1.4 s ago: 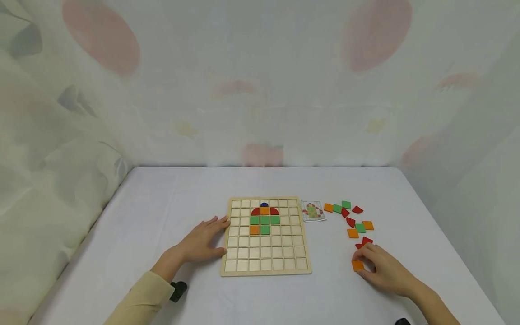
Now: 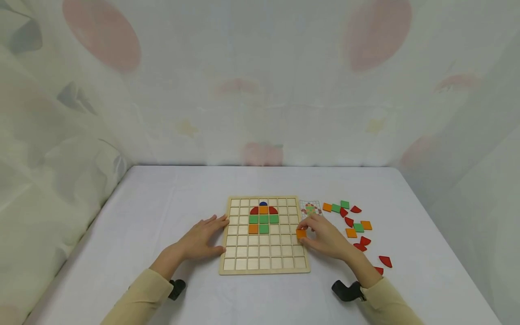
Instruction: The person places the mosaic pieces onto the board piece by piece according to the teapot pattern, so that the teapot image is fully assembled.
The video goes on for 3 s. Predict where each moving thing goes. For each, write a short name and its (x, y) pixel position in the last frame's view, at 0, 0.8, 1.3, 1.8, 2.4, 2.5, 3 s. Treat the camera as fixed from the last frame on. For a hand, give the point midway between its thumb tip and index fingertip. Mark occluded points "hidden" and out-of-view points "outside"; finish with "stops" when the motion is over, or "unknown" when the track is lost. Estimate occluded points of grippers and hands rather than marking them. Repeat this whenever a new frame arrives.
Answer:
orange square tile: (301, 235) (279, 229) (276, 229) stops
right hand: (294, 238) (271, 231) stops

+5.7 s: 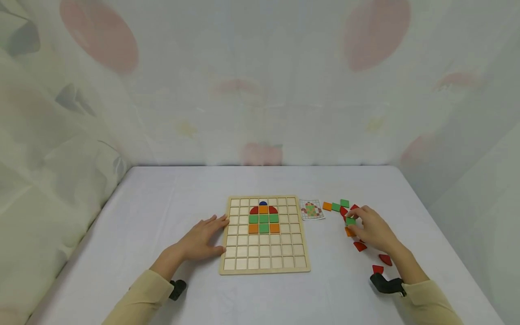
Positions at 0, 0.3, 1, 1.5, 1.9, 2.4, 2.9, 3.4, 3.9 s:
green square tile: (350, 222) (339, 221) (302, 223) (278, 230) (263, 236) (255, 239) (253, 239) (253, 239) hidden
right hand: (344, 224) (332, 224) (295, 226) (269, 232) (254, 238) (246, 240) stops

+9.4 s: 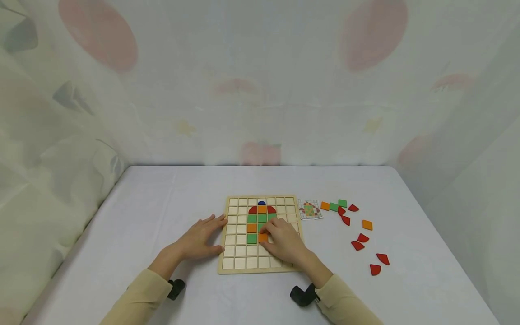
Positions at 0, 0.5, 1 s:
right hand: (255, 240) (256, 237) (278, 223)

